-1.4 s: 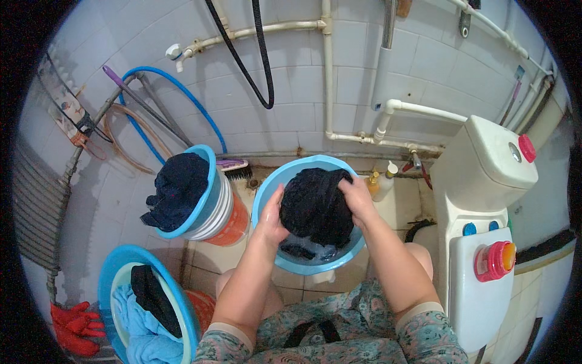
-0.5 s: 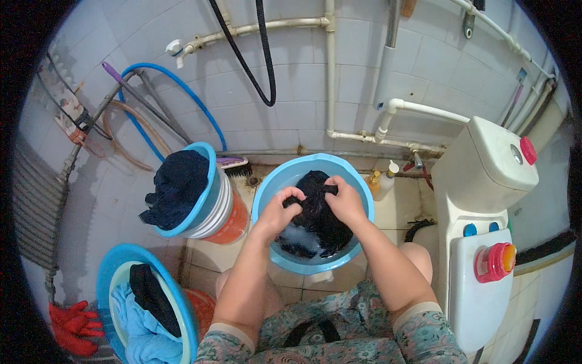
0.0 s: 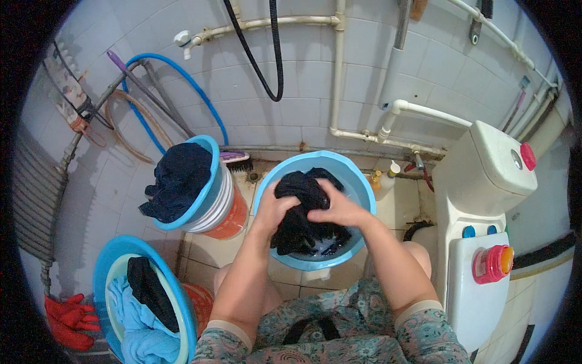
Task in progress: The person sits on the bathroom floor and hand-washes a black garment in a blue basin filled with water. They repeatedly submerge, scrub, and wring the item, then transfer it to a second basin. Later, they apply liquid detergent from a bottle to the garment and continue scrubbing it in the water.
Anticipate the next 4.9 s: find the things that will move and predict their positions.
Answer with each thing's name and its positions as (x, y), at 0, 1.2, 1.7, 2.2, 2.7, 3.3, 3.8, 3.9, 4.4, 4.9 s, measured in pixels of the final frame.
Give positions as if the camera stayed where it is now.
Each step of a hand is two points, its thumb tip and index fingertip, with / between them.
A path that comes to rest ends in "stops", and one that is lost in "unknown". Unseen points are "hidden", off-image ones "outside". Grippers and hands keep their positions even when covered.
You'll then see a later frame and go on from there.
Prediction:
wet black lace garment: (303, 211) (318, 225) (294, 216) (302, 214) (313, 226) (310, 205) (337, 195) (325, 197) (315, 221) (304, 210)
left hand: (297, 201)/(300, 182) (301, 194)/(315, 187) (264, 173)/(280, 173) (284, 179)/(292, 174) (291, 189)/(304, 187) (291, 198)/(295, 173) (315, 207)/(314, 198) (290, 188)/(301, 181) (303, 192)/(315, 190) (283, 179)/(299, 175)
right hand: (310, 217)/(310, 186) (313, 197)/(322, 185) (313, 205)/(312, 192) (312, 194)/(318, 179) (300, 194)/(311, 202) (331, 202)/(323, 182) (370, 170)/(373, 141) (362, 178)/(362, 144) (311, 184)/(318, 191) (317, 187)/(320, 163)

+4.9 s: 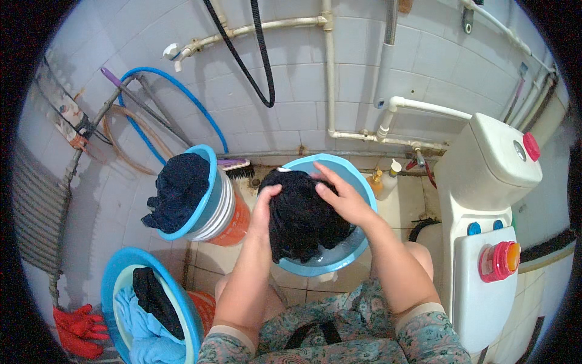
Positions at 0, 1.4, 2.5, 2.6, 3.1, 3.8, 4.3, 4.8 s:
wet black lace garment: (303, 216) (308, 213) (307, 206) (312, 209) (318, 216) (299, 212) (323, 217) (314, 217)
left hand: (280, 186)/(297, 180) (286, 192)/(296, 188) (274, 188)/(281, 188) (290, 206)/(275, 197) (312, 221)/(306, 209) (289, 186)/(303, 188) (309, 201)/(314, 198) (303, 226)/(299, 220)
right hand: (315, 192)/(318, 167) (299, 201)/(313, 201) (325, 214)/(331, 186) (330, 218)/(334, 184) (334, 228)/(335, 224) (292, 244)/(288, 221) (338, 182)/(347, 183) (335, 230)/(335, 224)

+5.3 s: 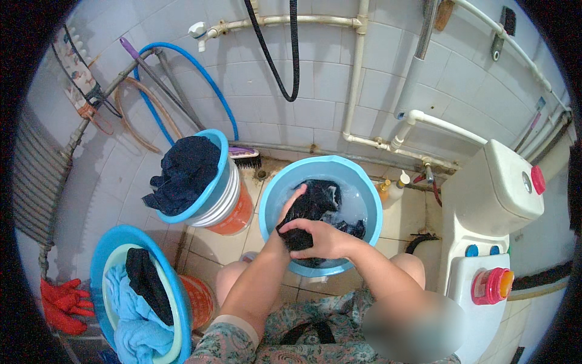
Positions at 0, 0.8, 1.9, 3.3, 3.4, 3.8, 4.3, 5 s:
wet black lace garment: (309, 214) (313, 213) (313, 209) (324, 218) (324, 217) (302, 205) (283, 190) (318, 227)
left hand: (298, 186)/(319, 188) (293, 196)/(288, 191) (298, 184)/(309, 180) (316, 221)/(313, 191) (328, 227)/(320, 187) (283, 189)/(289, 174) (222, 172)/(234, 161) (300, 231)/(304, 213)
right hand: (293, 255)/(284, 232) (329, 228)/(330, 205) (303, 209)/(327, 170) (327, 220)/(321, 197) (326, 218)/(318, 194) (315, 248)/(308, 214) (340, 196)/(338, 181) (340, 230)/(335, 207)

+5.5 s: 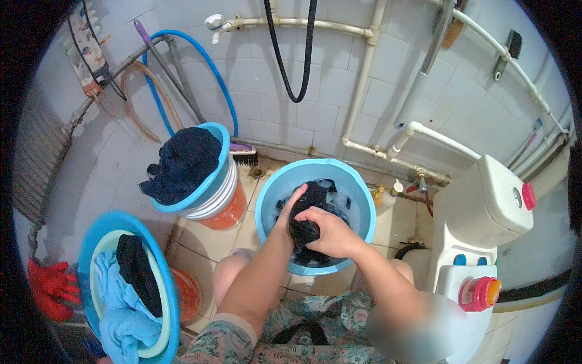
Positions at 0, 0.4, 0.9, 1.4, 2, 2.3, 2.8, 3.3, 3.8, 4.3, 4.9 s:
wet black lace garment: (309, 217) (314, 211) (304, 220) (314, 215) (312, 222) (316, 217) (311, 219) (307, 230) (326, 227) (307, 216) (307, 220)
left hand: (305, 184)/(324, 190) (306, 201)/(317, 197) (302, 195)/(309, 201) (294, 233)/(291, 206) (303, 191)/(303, 198) (306, 199)/(315, 196) (295, 228)/(293, 206) (307, 198)/(297, 199) (321, 206)/(324, 203) (299, 199)/(294, 183) (297, 196)/(296, 197)
right hand: (307, 244)/(298, 219) (313, 213)/(323, 200) (319, 230)/(317, 196) (340, 225)/(348, 200) (300, 234)/(300, 220) (317, 202)/(326, 195) (323, 229)/(329, 201) (308, 250)/(303, 233) (335, 191)/(338, 190) (333, 236)/(333, 204) (318, 216)/(315, 201)

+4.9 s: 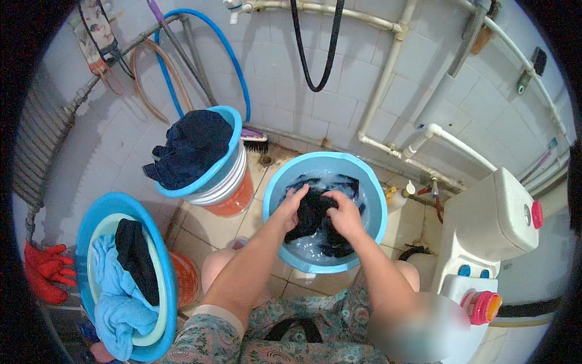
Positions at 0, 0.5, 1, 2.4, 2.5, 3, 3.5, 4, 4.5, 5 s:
wet black lace garment: (316, 215) (326, 219) (309, 200) (328, 190) (334, 194) (343, 198) (325, 203) (319, 200) (315, 192) (320, 202)
left hand: (308, 188)/(306, 190) (322, 193)/(327, 198) (287, 166)/(306, 166) (310, 166)/(324, 160) (319, 177)/(328, 168) (341, 204)/(349, 192) (303, 166)/(319, 170) (300, 169)/(317, 169) (310, 186)/(323, 191) (323, 190)/(335, 189)
right hand: (329, 212)/(326, 196) (331, 202)/(337, 188) (323, 219)/(326, 207) (361, 179)/(349, 174) (371, 173)/(358, 171) (375, 172)/(364, 169) (355, 190)/(345, 195) (351, 187)/(341, 190) (294, 220)/(304, 218) (339, 185)/(340, 183)

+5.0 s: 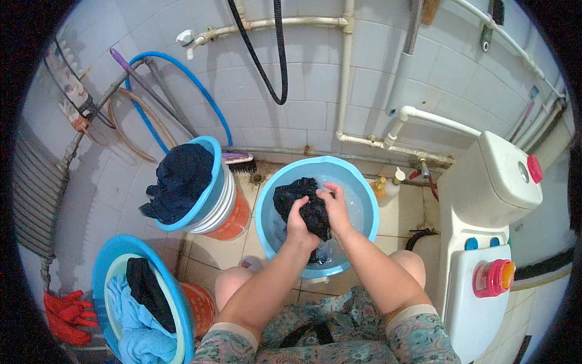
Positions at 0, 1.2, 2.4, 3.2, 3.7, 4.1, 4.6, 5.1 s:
left hand: (306, 197)/(317, 194) (316, 198)/(325, 197) (321, 211)/(324, 203) (308, 193)/(318, 189) (314, 206)/(325, 203) (306, 196)/(318, 192) (295, 196)/(304, 190) (301, 205)/(311, 194)
right hand: (321, 189)/(323, 187) (327, 188)/(326, 190) (330, 186)/(329, 183) (345, 182)/(324, 191) (329, 199)/(327, 186) (337, 189)/(326, 187) (324, 188)/(322, 186) (307, 208)/(304, 186)

